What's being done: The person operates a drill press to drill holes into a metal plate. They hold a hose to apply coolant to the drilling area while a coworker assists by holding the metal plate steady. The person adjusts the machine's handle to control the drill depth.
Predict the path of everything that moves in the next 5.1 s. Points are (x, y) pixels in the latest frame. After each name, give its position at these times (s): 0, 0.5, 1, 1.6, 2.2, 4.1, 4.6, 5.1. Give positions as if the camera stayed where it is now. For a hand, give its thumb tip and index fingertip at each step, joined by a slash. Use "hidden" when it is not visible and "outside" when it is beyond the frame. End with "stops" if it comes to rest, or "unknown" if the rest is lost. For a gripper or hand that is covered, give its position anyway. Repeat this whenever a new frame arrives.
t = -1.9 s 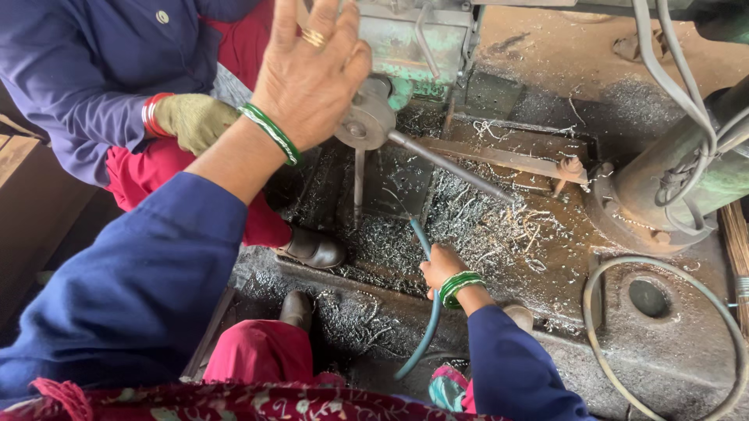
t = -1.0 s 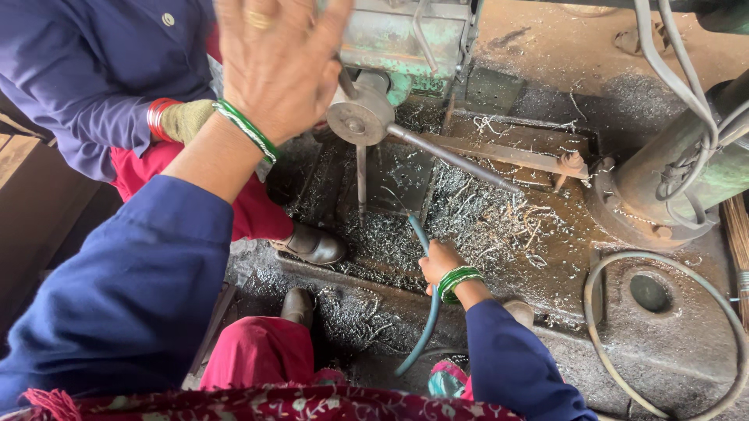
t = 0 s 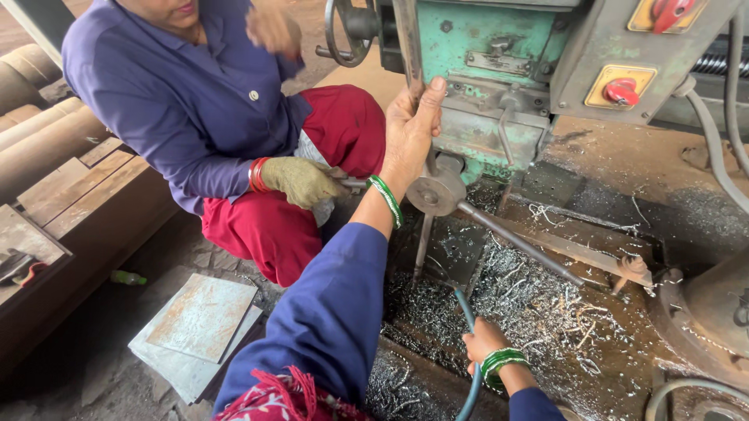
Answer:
blue coolant hose: (479, 366) (480, 368) (479, 374) (479, 376) (479, 379) (481, 384) (505, 380) (521, 384)
left hand: (438, 80)/(441, 98) (431, 82)/(440, 103) (412, 79)/(429, 105) (411, 86)/(419, 109) (417, 90)/(419, 119) unknown
right hand: (466, 335)/(472, 334) (466, 335)/(474, 335) (467, 336)/(476, 338) (469, 337)/(477, 338) (471, 339)/(484, 333) (473, 342)/(485, 338) (501, 339)/(508, 340) (510, 348)/(517, 348)

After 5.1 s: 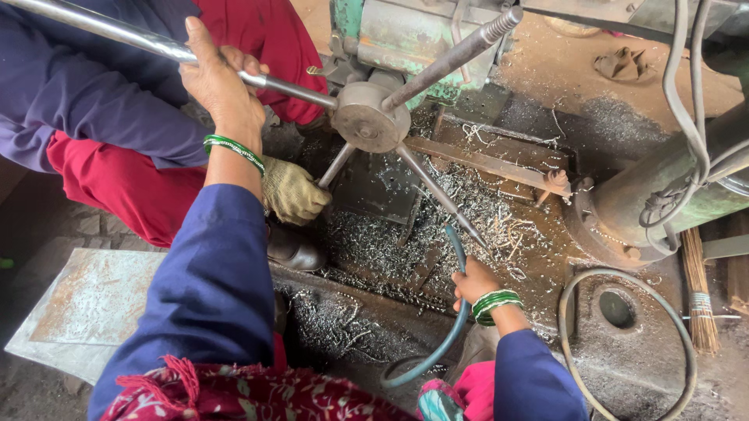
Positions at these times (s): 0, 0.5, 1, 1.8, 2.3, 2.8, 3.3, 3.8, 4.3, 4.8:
spoked metal drill feed handle: (370, 119) (371, 119) (371, 121) (369, 119) (370, 121) (373, 124) (372, 127) (375, 126) (374, 126) (386, 119)
blue coolant hose: (465, 304) (458, 307) (457, 311) (454, 311) (443, 312) (434, 312) stops
left hand: (188, 20)/(205, 43) (208, 57)/(219, 76) (298, 118)/(282, 133) (285, 121)/(272, 116) (278, 112)/(268, 97) (264, 104)/(246, 90) (252, 124)/(239, 110) (260, 125)/(244, 116) (243, 133)/(225, 124) (221, 115)/(212, 124)
right hand: (454, 273)/(459, 272) (448, 274)/(453, 271) (447, 277)/(451, 274) (441, 279)/(447, 276) (428, 279)/(435, 274) (423, 277)/(429, 273) (420, 276)/(426, 272) (420, 276)/(426, 271) (420, 277)/(425, 274) (420, 279)/(425, 267)

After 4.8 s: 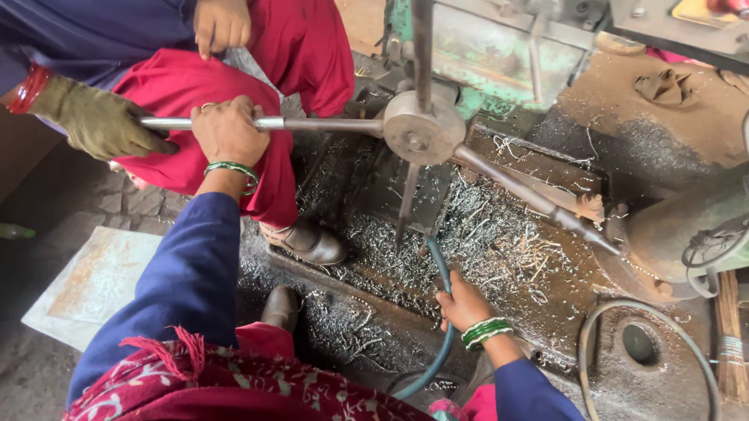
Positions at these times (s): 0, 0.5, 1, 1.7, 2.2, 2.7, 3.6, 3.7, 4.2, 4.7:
spoked metal drill feed handle: (421, 129) (434, 129) (424, 124) (408, 128) (397, 130) (411, 133) (446, 135) (442, 136) stops
blue coolant hose: (451, 327) (453, 329) (452, 330) (470, 336) (462, 340) (469, 344) (472, 323) (473, 320) (473, 325) (479, 328)
left hand: (259, 110)/(249, 118) (268, 118)/(260, 127) (267, 132)/(253, 122) (302, 154)/(288, 128) (307, 142)/(291, 131) (308, 153)/(288, 141) (341, 152)/(315, 134) (335, 152)/(313, 139) (333, 150)/(316, 142) (329, 155)/(308, 141)
right hand: (439, 294)/(444, 281) (440, 297)/(446, 293) (441, 295)/(449, 287) (462, 294)/(469, 290) (458, 296)/(470, 287) (461, 297)/(472, 277) (475, 270)/(479, 253) (474, 269)/(479, 251) (471, 278)/(474, 257) (476, 281)/(476, 260)

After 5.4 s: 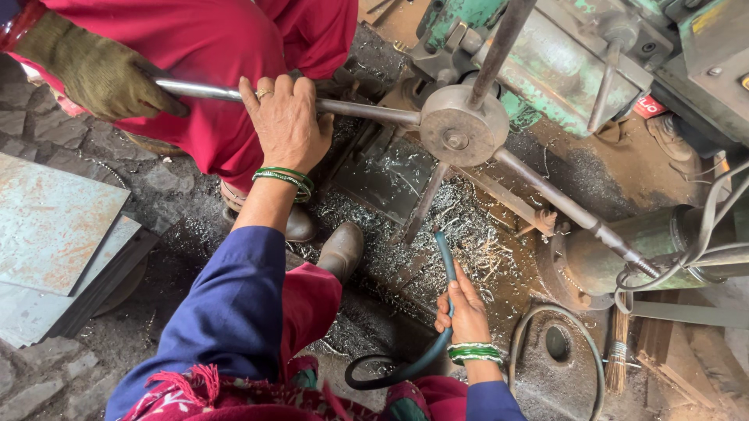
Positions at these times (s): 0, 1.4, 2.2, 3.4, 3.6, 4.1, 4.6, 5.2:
left hand: (323, 120)/(307, 100) (300, 105)/(295, 94) (298, 105)/(295, 98) (298, 107)/(294, 102) (298, 108)/(294, 102) (298, 111)/(296, 106) (301, 112)/(297, 108) (301, 117)/(298, 110)

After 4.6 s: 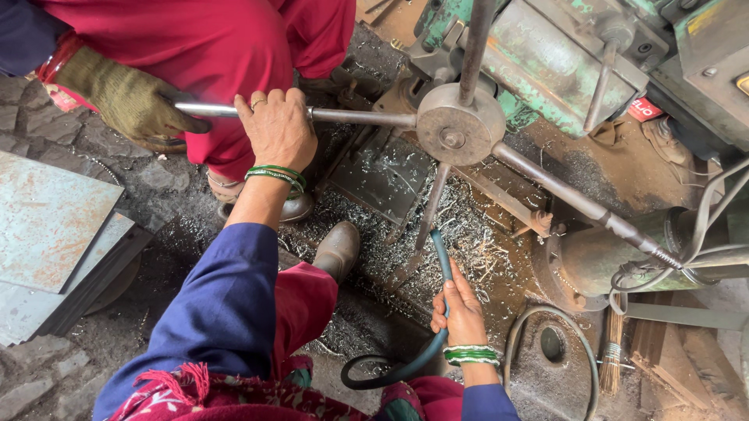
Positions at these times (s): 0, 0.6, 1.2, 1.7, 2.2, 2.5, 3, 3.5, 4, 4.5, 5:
spoked metal drill feed handle: (459, 126) (458, 127) (459, 127) (458, 127) (456, 128) (455, 125) (457, 125) (456, 119) (456, 119) (456, 119) (441, 122)
blue coolant hose: (445, 331) (445, 332) (445, 332) (448, 332) (453, 333) (457, 334) (447, 342) (441, 347) (445, 354) (458, 365) (458, 369)
left hand: (299, 113)/(295, 109) (299, 117)/(297, 111) (300, 119)/(298, 114) (301, 120)/(298, 116) (306, 132)/(305, 129) (305, 137)/(305, 132) (340, 91)/(331, 31) (360, 111)/(348, 48) (381, 156)/(368, 114) (403, 171)/(399, 117) (397, 133)/(389, 109)
right hand: (448, 283)/(448, 260) (448, 284)/(448, 260) (448, 285)/(449, 260) (451, 285)/(452, 261) (459, 284)/(459, 260) (466, 285)/(465, 261) (447, 292)/(447, 272) (431, 293)/(432, 270) (442, 294)/(443, 270) (455, 303)/(457, 275) (454, 305)/(456, 278)

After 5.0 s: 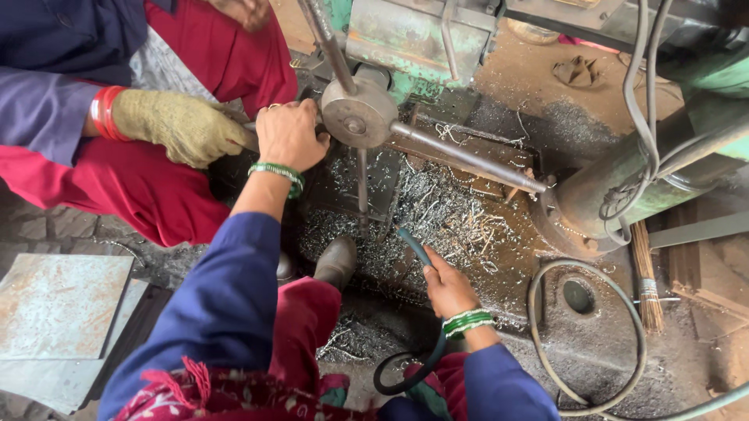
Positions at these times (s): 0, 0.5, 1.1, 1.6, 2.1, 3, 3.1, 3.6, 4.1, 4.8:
spoked metal drill feed handle: (357, 116) (356, 112) (358, 132) (364, 151) (368, 148) (364, 152) (364, 152) (362, 155) stops
blue coolant hose: (444, 325) (439, 332) (443, 329) (446, 321) (446, 317) (455, 312) (456, 311) stops
left hand: (324, 137)/(311, 120) (316, 128)/(313, 116) (313, 144)/(313, 134) (320, 170)/(316, 159) (335, 169)/(325, 161) (324, 172)/(315, 168) (324, 172)/(314, 167) (322, 172)/(312, 166) (320, 179)/(307, 163) (321, 179)/(310, 174)
right hand: (425, 269)/(426, 246) (425, 272)/(428, 250) (430, 267)/(434, 244) (431, 263)/(432, 242) (432, 261)/(432, 241) (437, 260)/(435, 241) (437, 260)/(436, 242) (439, 261)/(436, 242) (436, 261)/(434, 242) (433, 261)/(431, 242)

